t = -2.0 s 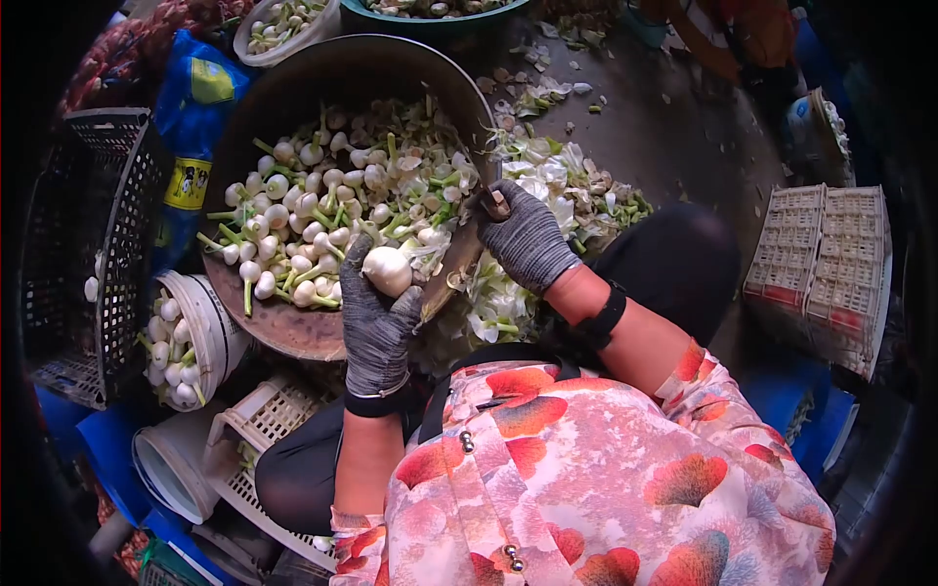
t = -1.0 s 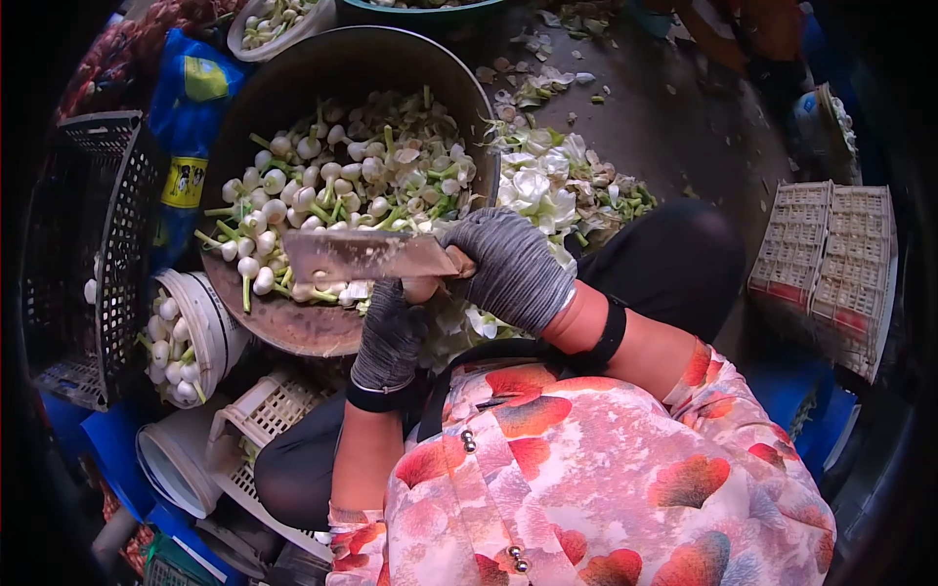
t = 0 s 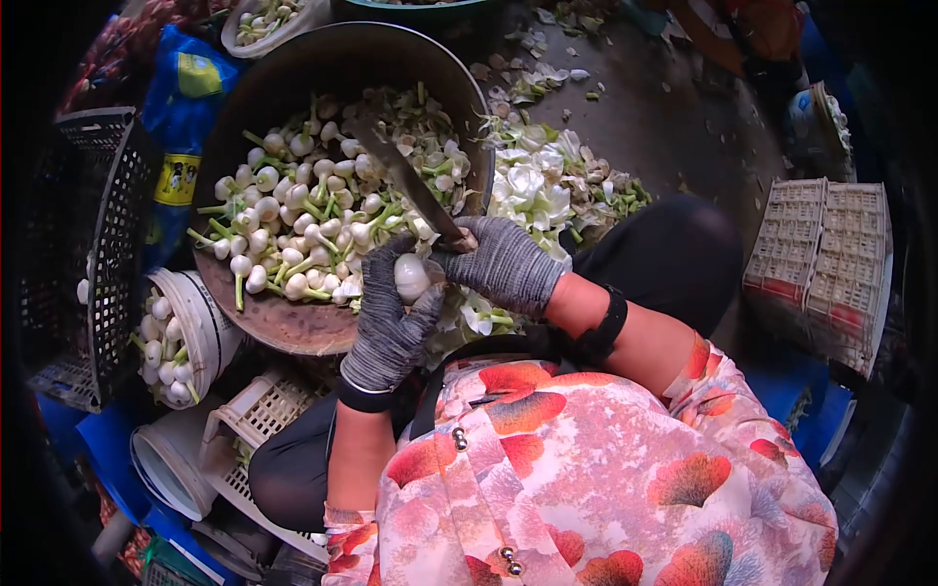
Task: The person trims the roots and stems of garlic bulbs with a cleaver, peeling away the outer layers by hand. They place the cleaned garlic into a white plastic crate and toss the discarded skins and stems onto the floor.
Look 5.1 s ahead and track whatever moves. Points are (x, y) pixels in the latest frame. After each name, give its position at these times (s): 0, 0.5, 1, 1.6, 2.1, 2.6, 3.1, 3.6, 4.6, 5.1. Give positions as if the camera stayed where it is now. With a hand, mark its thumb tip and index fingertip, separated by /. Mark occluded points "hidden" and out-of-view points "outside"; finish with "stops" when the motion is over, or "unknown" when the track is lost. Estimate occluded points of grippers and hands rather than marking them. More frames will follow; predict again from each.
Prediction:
cleaver with wooden handle: (409, 180) (424, 177) (394, 196) (395, 216) (427, 225) (457, 141) (398, 193) (410, 188) (484, 127) (442, 178)
large white garlic bulb: (413, 277) (373, 271) (394, 286) (373, 284) (397, 258) (425, 269) (385, 280) (393, 281) (394, 263) (406, 269)
left hand: (439, 292)/(405, 238) (401, 284)/(359, 241) (365, 263)/(383, 259) (387, 269)/(371, 262) (411, 274)/(397, 242) (443, 293)/(416, 242) (391, 262)/(396, 257) (404, 267)/(407, 262) (380, 283)/(390, 245) (409, 287)/(397, 252)
right hand: (429, 264)/(441, 255) (442, 249)/(450, 235) (404, 296)/(410, 262) (426, 281)/(439, 253) (432, 264)/(434, 237) (449, 224)/(457, 217) (411, 279)/(420, 269) (420, 283)/(426, 266) (465, 203)/(473, 202) (444, 228)/(458, 218)

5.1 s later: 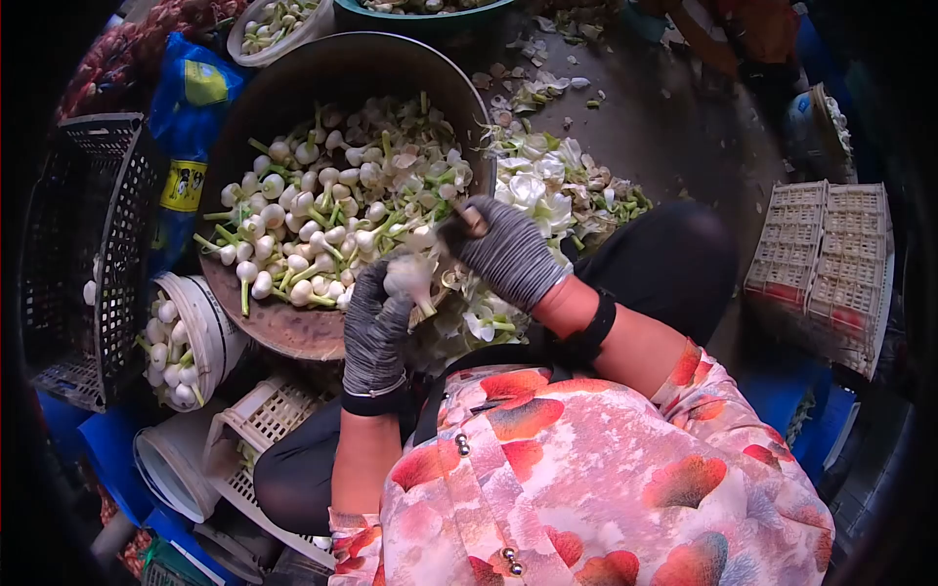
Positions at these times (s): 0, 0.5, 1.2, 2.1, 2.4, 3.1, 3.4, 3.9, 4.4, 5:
cleaver with wooden handle: (444, 188) (408, 224) (426, 179) (380, 209) (379, 225) (385, 242) (483, 179) (452, 168) (463, 161) (407, 209)
large white garlic bulb: (409, 275) (399, 267) (397, 262) (401, 263) (409, 272) (428, 290) (428, 281) (424, 276) (428, 285) (436, 257)
left hand: (411, 293)/(400, 260) (409, 283)/(392, 243) (391, 275)/(405, 247) (402, 270)/(399, 251) (405, 273)/(423, 245) (434, 274)/(428, 254) (412, 290)/(438, 259) (439, 288)/(404, 241) (387, 281)/(422, 271) (402, 259)/(406, 253)
right hand: (445, 236)/(460, 227) (421, 283)/(437, 270) (434, 262)/(442, 261) (431, 269)/(440, 245) (442, 272)/(451, 247) (457, 281)/(461, 251) (466, 238)/(473, 225) (451, 238)/(466, 230) (449, 230)/(460, 229) (419, 270)/(430, 248)

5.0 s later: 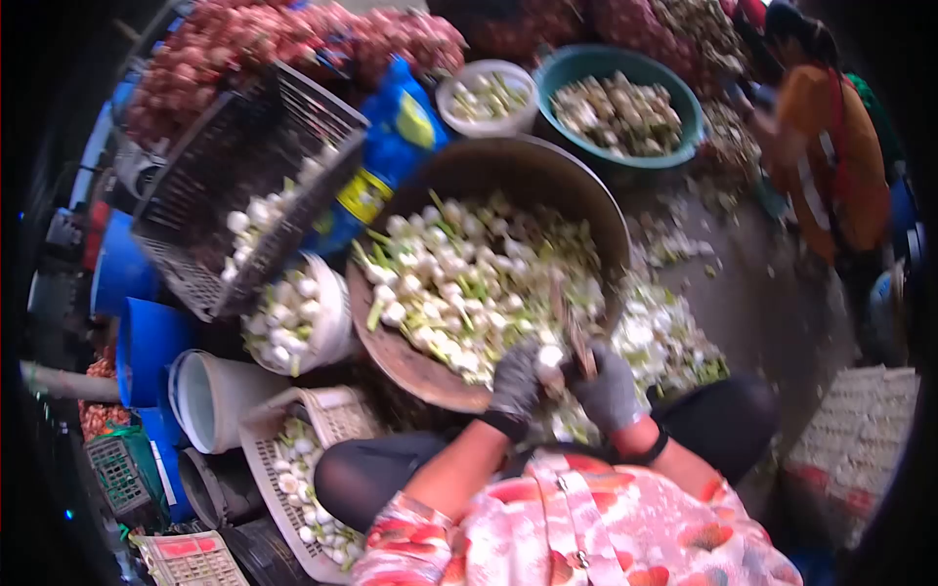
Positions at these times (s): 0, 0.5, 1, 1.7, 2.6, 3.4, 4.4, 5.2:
cleaver with wooden handle: (570, 322) (607, 300) (620, 298) (634, 281) (553, 318) (564, 336) (507, 389) (553, 332)
large white garlic bulb: (550, 360) (557, 354) (290, 185) (317, 147) stops
white garlic bulb with green stem: hidden hidden hidden (529, 255) (533, 314) (539, 375) (520, 363) (514, 374)
left hand: (541, 353)/(544, 350) (555, 356)/(559, 350) (276, 211)/(309, 182) (531, 269)/(531, 257) (541, 323)/(541, 313) (561, 398)/(545, 350) (543, 393)/(540, 364) (537, 394)/(511, 353)
right hand: (562, 367)/(573, 355) (572, 359)/(582, 356) (584, 354)/(588, 357) (604, 323)/(610, 325) (573, 357)/(581, 346) (556, 368)/(545, 386) (562, 407)/(562, 397) (573, 369)/(576, 362)

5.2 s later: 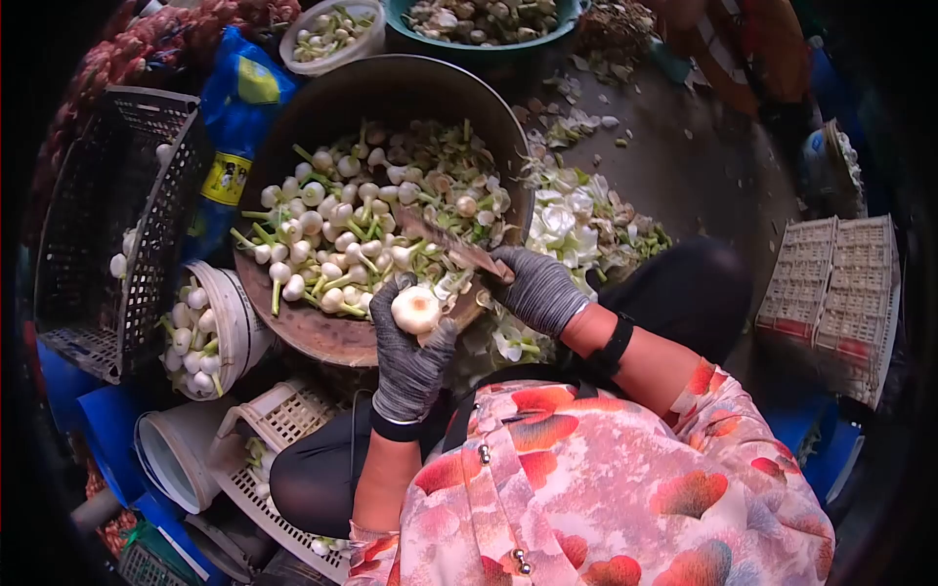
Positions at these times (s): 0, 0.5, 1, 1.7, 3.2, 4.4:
cleaver with wooden handle: (451, 243) (439, 229) (532, 189) (463, 284) (486, 236) (484, 195)
white garlic bulb with green stem: (416, 308) (451, 294) (443, 277) (437, 314) (437, 271) (430, 278)
left hand: (452, 322)/(405, 283) (470, 309)/(435, 272) (470, 299)/(431, 254) (386, 276)/(417, 281) (436, 282)/(443, 264) (413, 290)/(433, 276)
right hand: (489, 279)/(491, 270) (474, 288)/(482, 275) (516, 230)/(525, 234) (458, 309)/(463, 293) (481, 277)/(485, 260) (484, 278)/(476, 245)

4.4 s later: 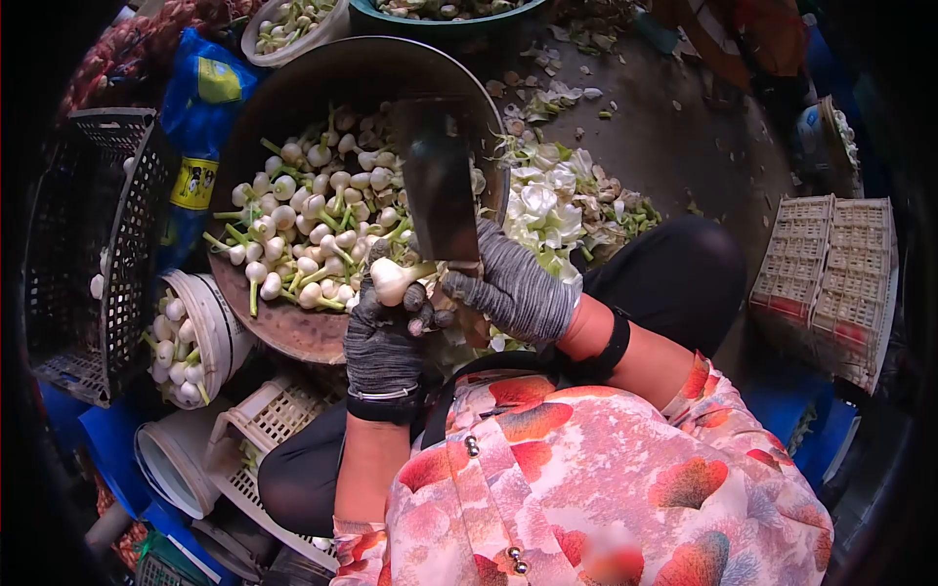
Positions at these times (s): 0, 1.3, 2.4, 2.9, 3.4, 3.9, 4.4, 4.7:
cleaver with wooden handle: (440, 188) (441, 190) (462, 217) (447, 181) (492, 184) (500, 171) (444, 247) (427, 245)
white garlic bulb with green stem: (391, 280) (423, 305) (384, 282) (427, 289) (471, 254) (475, 260) (459, 283) (448, 266)
left hand: (373, 294)/(394, 277) (437, 320)/(427, 274) (345, 291)/(378, 257) (432, 304)/(420, 273) (435, 285)/(419, 282) (360, 282)/(357, 276) (405, 279)/(416, 273) (409, 293)/(412, 270)
right hand: (443, 281)/(436, 243) (447, 274)/(452, 279) (489, 258)/(505, 249) (456, 277)/(462, 256) (448, 279)/(454, 266) (452, 269)/(451, 260) (440, 305)/(430, 288) (437, 296)/(430, 278)

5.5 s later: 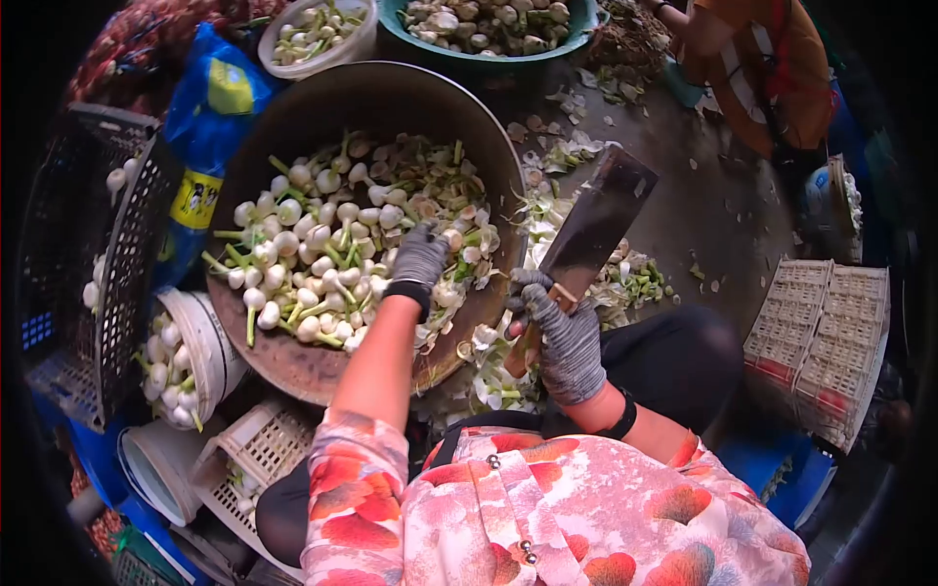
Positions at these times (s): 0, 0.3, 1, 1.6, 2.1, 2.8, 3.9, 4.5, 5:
cleaver with wooden handle: (594, 231) (579, 214) (435, 297) (443, 273) (534, 239) (488, 256) (429, 306) (529, 253) (522, 273)
small white garlic bulb: hidden (440, 234) (411, 308) (428, 362) (433, 370) (447, 379) (441, 367) (450, 378) (460, 377)
left hand: (446, 237)/(435, 226) (438, 233)/(437, 222) (382, 284)/(421, 301) (396, 341)/(442, 346) (421, 391)/(433, 345) (425, 386)/(461, 359) (410, 353)/(461, 344) (461, 397)/(449, 345) (467, 392)/(456, 353)
right hand: (528, 293)/(520, 277) (520, 275)/(511, 271) (473, 347)/(484, 331) (455, 365)/(459, 339) (498, 299)/(500, 307) (464, 355)/(471, 352) (458, 380)/(469, 345) (499, 309)/(508, 301) (488, 331)/(496, 322)

